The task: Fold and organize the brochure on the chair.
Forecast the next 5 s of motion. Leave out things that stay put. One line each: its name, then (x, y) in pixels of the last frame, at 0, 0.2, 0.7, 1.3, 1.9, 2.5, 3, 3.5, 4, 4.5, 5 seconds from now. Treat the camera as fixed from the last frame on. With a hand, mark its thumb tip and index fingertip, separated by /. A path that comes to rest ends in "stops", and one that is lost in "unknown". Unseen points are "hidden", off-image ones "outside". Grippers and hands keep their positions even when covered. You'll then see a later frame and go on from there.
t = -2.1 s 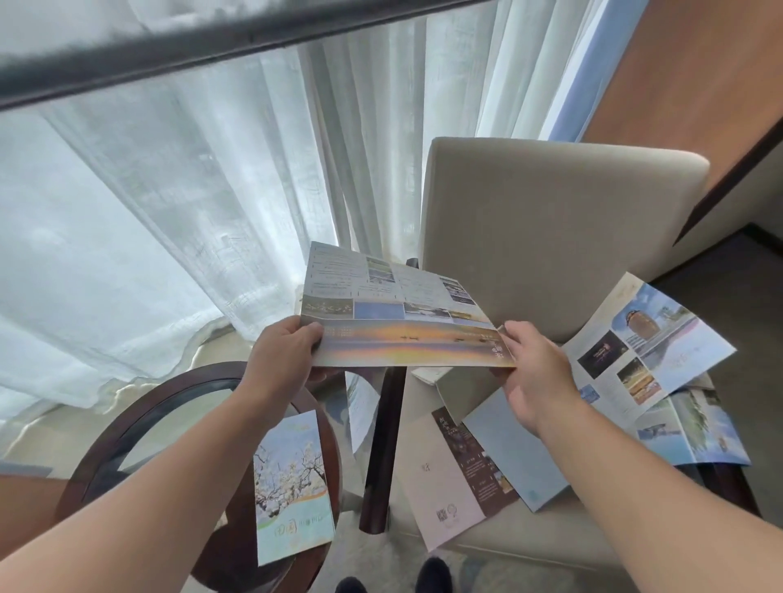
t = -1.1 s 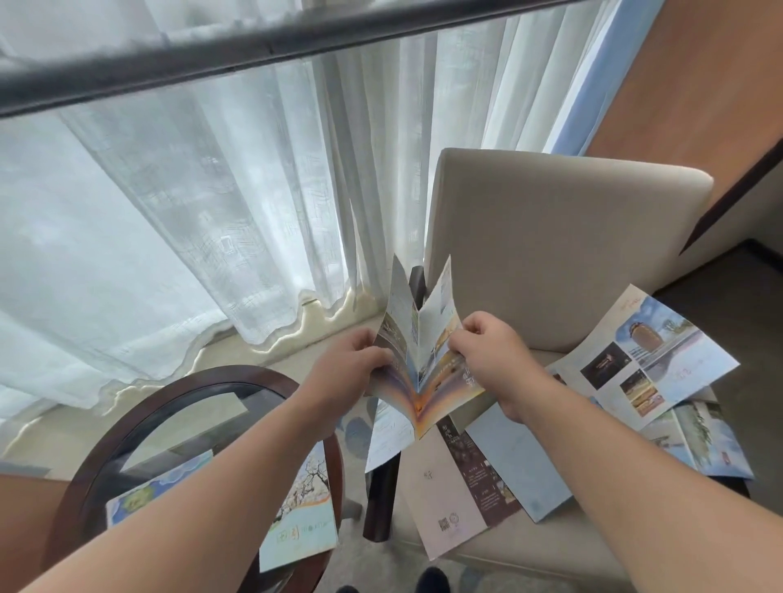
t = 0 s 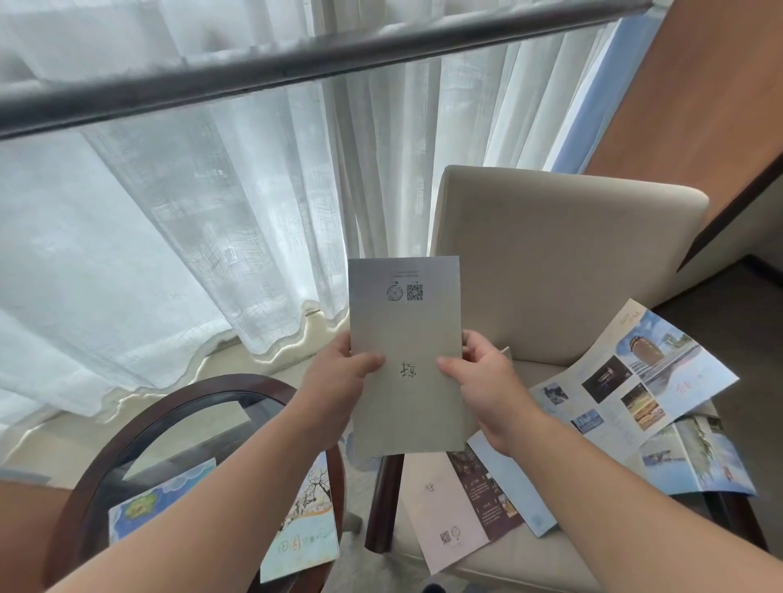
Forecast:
green brochure with colorful fields cover: (407, 357) (421, 336) (369, 388) (267, 482) (289, 492) (300, 486) stops
left hand: (381, 359)/(390, 335) (380, 357)/(395, 339) (326, 372)/(325, 351) (235, 471)/(231, 453) (263, 484)/(259, 471) (298, 466)/(282, 438) (319, 480)/(302, 452) (340, 556)/(312, 503) (338, 445)/(338, 430) (480, 436)/(484, 419) (545, 453)/(541, 441)
right hand: (436, 359)/(429, 336) (473, 319)/(439, 355) (405, 379)/(394, 369) (299, 462)/(303, 440) (306, 484)/(318, 467) (314, 478)/(303, 424) (321, 483)/(304, 427) (321, 483)/(305, 425) (366, 465)/(371, 424) (531, 478)/(537, 447) (575, 473)/(580, 460)

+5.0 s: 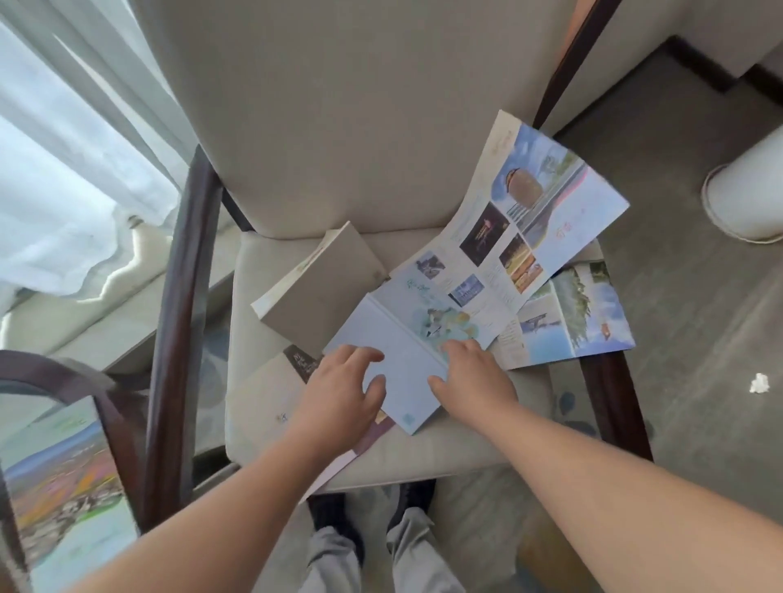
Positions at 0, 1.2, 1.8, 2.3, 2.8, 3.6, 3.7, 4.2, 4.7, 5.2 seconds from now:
cream illustrated booklet: (321, 287) (333, 278) (338, 253) (79, 214) hidden outside outside outside outside outside
pale blue illustrated booklet: (404, 348) (411, 331) (396, 325) (253, 299) outside outside outside outside outside outside
left hand: (380, 368)/(382, 348) (309, 284)/(297, 257) (308, 273)/(306, 268) (17, 256)/(3, 242) unknown
right hand: (432, 372)/(443, 350) (422, 331)/(432, 332) (409, 326)/(420, 328) (268, 290)/(281, 292) outside outside outside outside outside outside

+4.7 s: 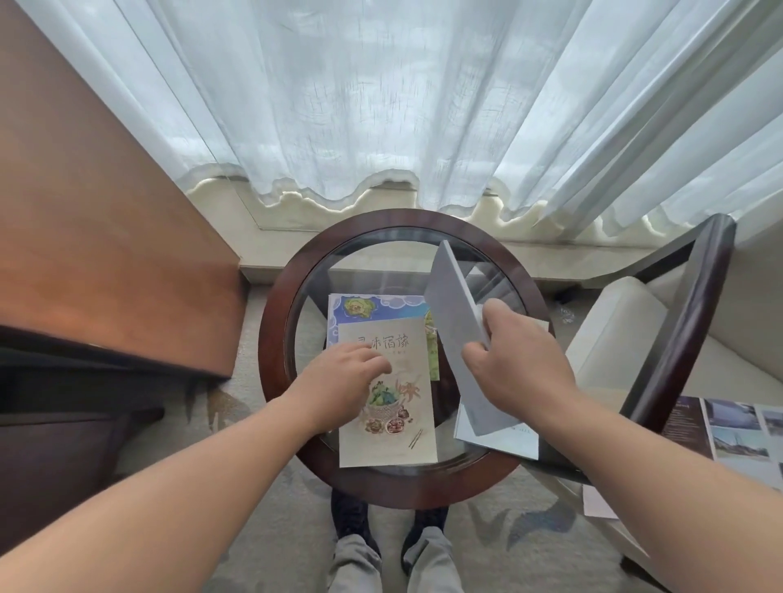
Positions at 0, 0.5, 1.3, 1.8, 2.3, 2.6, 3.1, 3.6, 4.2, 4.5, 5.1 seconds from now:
pale blue illustrated booklet: (462, 336) (460, 337) (392, 394) (389, 392) (387, 395) (385, 392) (384, 392) (386, 388) (384, 392) (385, 391) (399, 371)
left hand: (366, 375)/(392, 365) (414, 329)/(418, 309) (347, 358)/(358, 338) (373, 366)/(356, 322) (417, 398)/(398, 351) (414, 466)/(395, 396) (415, 472)/(406, 397) (413, 431)/(387, 360) (368, 382)/(346, 350) (384, 391)/(352, 347) (436, 384)/(396, 325)
right hand: (474, 335)/(491, 340) (468, 342)/(485, 345) (420, 385)/(434, 341) (415, 396)/(414, 332) (413, 402)/(411, 326) (403, 385)/(401, 316) (404, 368)/(400, 315) (403, 371)/(401, 318) (394, 379)/(419, 322) (407, 370)/(417, 317) (414, 355)/(416, 325)

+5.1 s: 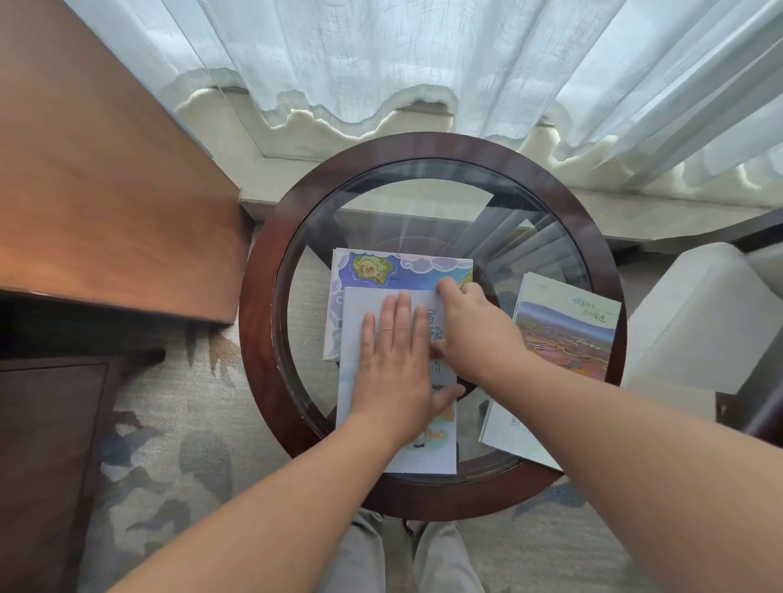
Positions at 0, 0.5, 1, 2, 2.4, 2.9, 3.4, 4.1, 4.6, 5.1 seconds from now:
brochure with wine jar cover: (679, 401) (679, 401) (679, 401) (679, 401) (679, 401) outside outside outside outside outside
left hand: (463, 375)/(417, 295) (432, 475)/(413, 407) (537, 399)/(520, 354) outside outside outside outside unknown
right hand: (437, 334)/(443, 295) (426, 345)/(442, 289) (615, 390)/(631, 353) outside outside outside unknown

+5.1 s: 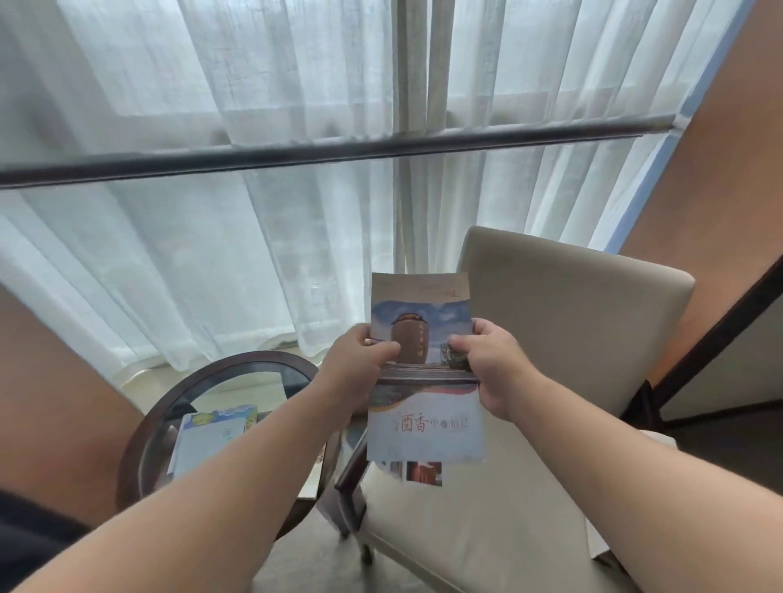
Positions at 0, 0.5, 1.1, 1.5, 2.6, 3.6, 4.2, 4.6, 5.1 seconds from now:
brochure with wine jar cover: (423, 367) (357, 357) (306, 355) (273, 391) (303, 452) (302, 442) stops
left hand: (395, 345)/(392, 340) (326, 330)/(334, 331) (273, 335)/(279, 335) (234, 366)/(230, 364) (289, 434)/(280, 420) (319, 443)/(311, 421) (309, 463)/(307, 440) (364, 411)/(370, 393) (551, 482)/(550, 457)
right hand: (449, 343)/(443, 334) (372, 322)/(376, 309) (316, 317)/(315, 312) (282, 361)/(281, 364) (314, 433)/(323, 426) (325, 442)/(323, 402) (316, 436)/(321, 399) (368, 432)/(382, 407) (588, 504)/(597, 477)

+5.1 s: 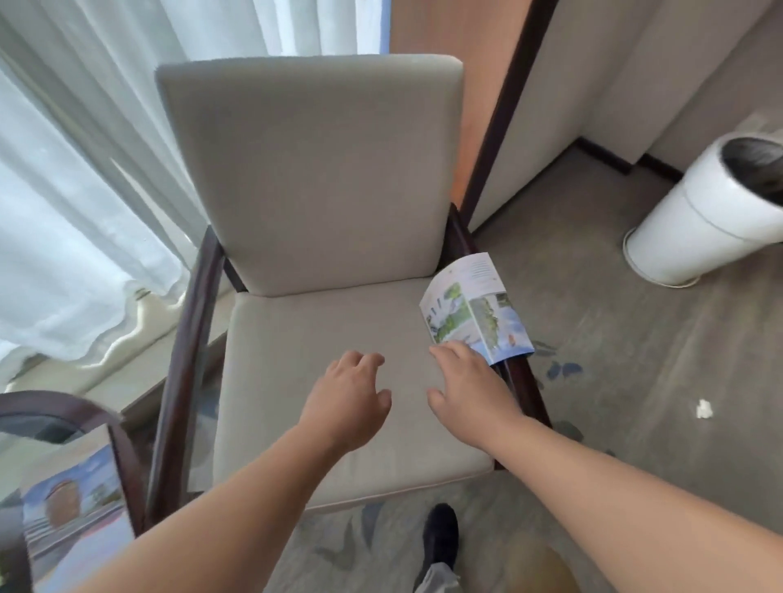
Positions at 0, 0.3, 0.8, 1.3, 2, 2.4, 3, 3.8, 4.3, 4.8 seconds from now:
pink brochure with park photos: (475, 312) (475, 312) (475, 305) (493, 301) (496, 296) (493, 240) (453, 236) (457, 259) (444, 246) (445, 265)
left hand: (388, 384)/(381, 351) (484, 358)/(475, 332) (502, 351)/(502, 329) (465, 265)/(431, 248) (467, 249)/(464, 257) (437, 225)/(429, 227) (374, 213)/(387, 198) (435, 178)/(428, 193) (431, 163)/(404, 196) (432, 196)/(439, 192)
right hand: (430, 382)/(431, 344) (520, 343)/(527, 319) (504, 334)/(519, 338) (505, 340)/(511, 340) (526, 329)/(524, 315) (560, 258)/(558, 252) (525, 221)/(523, 200) (480, 139)/(464, 182) (498, 198)/(470, 190) (492, 208)/(472, 198)

